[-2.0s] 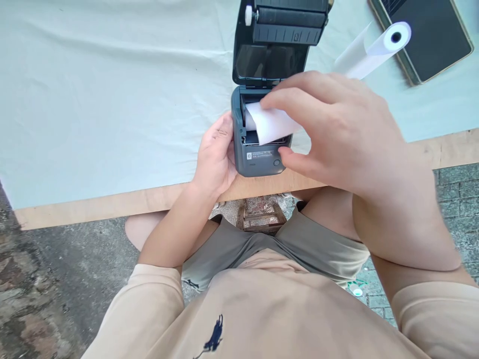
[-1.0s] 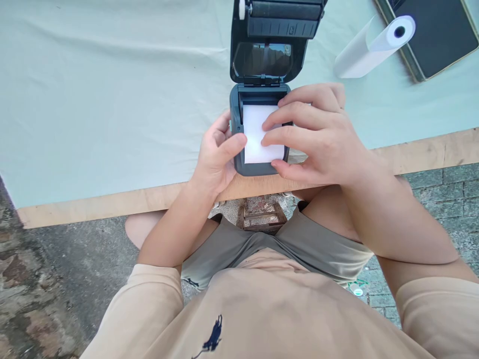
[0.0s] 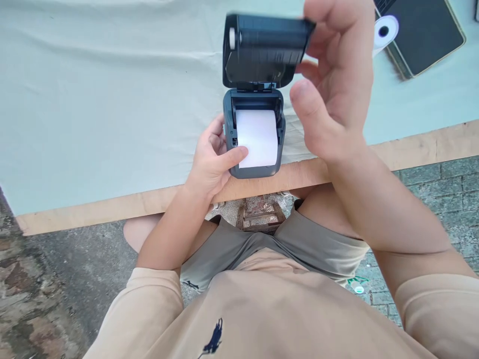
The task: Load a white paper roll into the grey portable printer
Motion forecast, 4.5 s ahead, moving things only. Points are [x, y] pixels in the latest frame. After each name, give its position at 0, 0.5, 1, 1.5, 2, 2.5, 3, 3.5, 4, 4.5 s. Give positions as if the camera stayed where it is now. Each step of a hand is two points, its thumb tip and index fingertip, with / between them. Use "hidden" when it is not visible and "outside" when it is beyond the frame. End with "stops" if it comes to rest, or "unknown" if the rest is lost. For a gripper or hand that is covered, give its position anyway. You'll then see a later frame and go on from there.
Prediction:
white paper roll with wide black core: [257, 134] [260, 156] [258, 161] [258, 161] [258, 161] [258, 161] [254, 130] [254, 132] hidden hidden
left hand: [251, 150]/[242, 116] [244, 143]/[242, 114] [239, 132]/[247, 121] [207, 117]/[241, 118] [216, 118]/[239, 121] [223, 116]/[242, 118] [220, 116]/[240, 114] stops
right hand: [299, 86]/[296, 23] [265, 118]/[262, 91] [256, 137]/[261, 94] [259, 133]/[258, 92] [261, 143]/[257, 89] [300, 68]/[280, 68] [263, 106]/[265, 115] [273, 118]/[262, 116] unknown

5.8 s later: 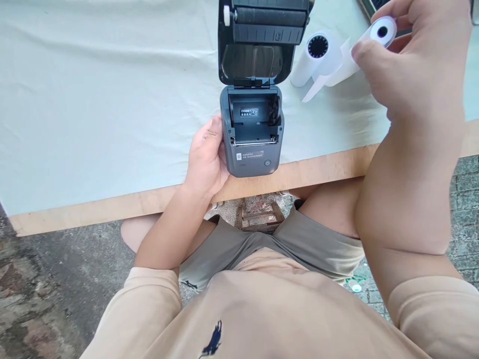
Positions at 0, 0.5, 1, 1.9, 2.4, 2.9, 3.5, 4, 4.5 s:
white paper roll with narrow core: [363, 52] [387, 38] [342, 62] [246, 113] [247, 123] [259, 125] [252, 128] [252, 133] [252, 132]
left hand: [217, 112]/[242, 115] [217, 113]/[241, 113] [218, 113]/[238, 115] [218, 111]/[239, 119] [217, 112]/[236, 121] [217, 111]/[238, 116] [214, 110]/[238, 117] [216, 111]/[236, 119] [249, 147]/[240, 120]
right hand: [364, 49]/[370, 20] [396, 33]/[393, 2] unknown

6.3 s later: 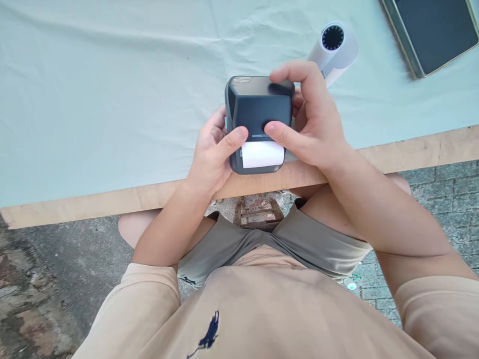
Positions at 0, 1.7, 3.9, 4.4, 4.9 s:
white paper roll with wide black core: [331, 50] [331, 50] [331, 50] [330, 52] [302, 80]
left hand: [247, 122]/[250, 111] [227, 104]/[247, 111] stops
right hand: [267, 131]/[267, 84] [258, 98]/[272, 112] [381, 60]/outside [322, 67]/[326, 29] unknown

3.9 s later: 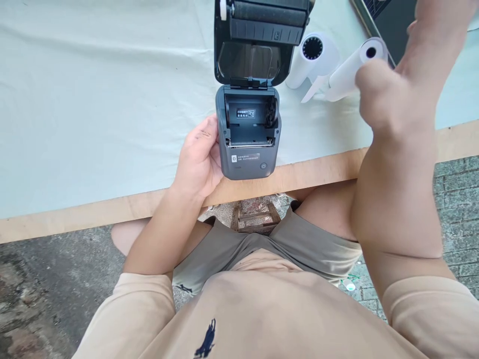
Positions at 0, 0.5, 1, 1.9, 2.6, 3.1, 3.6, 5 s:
white paper roll with wide black core: [308, 61] [309, 62] [287, 87] [245, 134] [251, 137] [255, 158] stops
left hand: [214, 111]/[239, 115] [214, 112]/[239, 115] [213, 113]/[236, 115] [212, 113]/[233, 121] [243, 153]/[235, 120] [240, 144]/[238, 118] [230, 129]/[240, 118] [214, 114]/[231, 116]
right hand: [359, 68]/outside [306, 75]/[307, 40] unknown

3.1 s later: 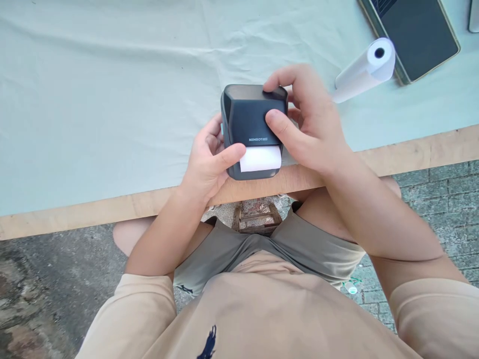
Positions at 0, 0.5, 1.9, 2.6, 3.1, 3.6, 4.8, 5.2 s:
white paper roll with wide black core: [261, 159] [258, 160] [258, 160] [262, 123] [308, 81] [347, 45] hidden [331, 61]
white paper roll with narrow core: [365, 71] [365, 71] [365, 71] [365, 71] [365, 71] [365, 71] hidden [251, 119]
left hand: [247, 143]/[244, 118] [236, 128]/[246, 118] [220, 114]/[237, 115] stops
right hand: [268, 115]/[264, 100] [260, 127]/[259, 83] [252, 111]/[266, 114] [270, 131]/[251, 101] outside [339, 72]/[347, 25] unknown

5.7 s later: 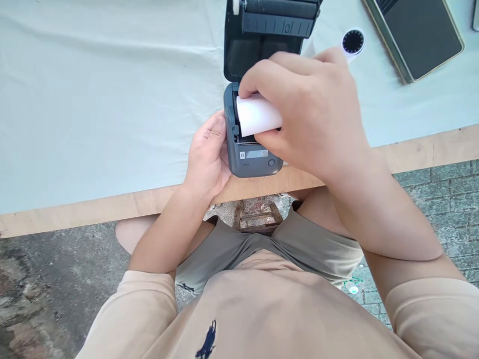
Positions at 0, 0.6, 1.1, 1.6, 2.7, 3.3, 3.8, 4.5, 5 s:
grey portable printer: [254, 134] [255, 131] [254, 130] [256, 129] [256, 130] [258, 131] [260, 131] [262, 132] [259, 146]
white paper roll with narrow core: [258, 114] [255, 130] [256, 132] [259, 133] [260, 159] [261, 160] [263, 161] stops
left hand: [222, 111]/[241, 108] [221, 109]/[240, 120] [253, 144]/[243, 116] [253, 151]/[242, 113] [242, 126]/[247, 115] [244, 127]/[247, 114] [248, 141]/[250, 120] [242, 129]/[251, 111] [251, 138]/[245, 120]
right hand: [269, 114]/[249, 103] [266, 132]/[265, 142] [257, 164]/[264, 158] [311, 47]/outside [260, 137]/[262, 86] [264, 135]/[263, 89] [268, 131]/[264, 96] [271, 133]/[268, 94] [267, 121]/[258, 111]

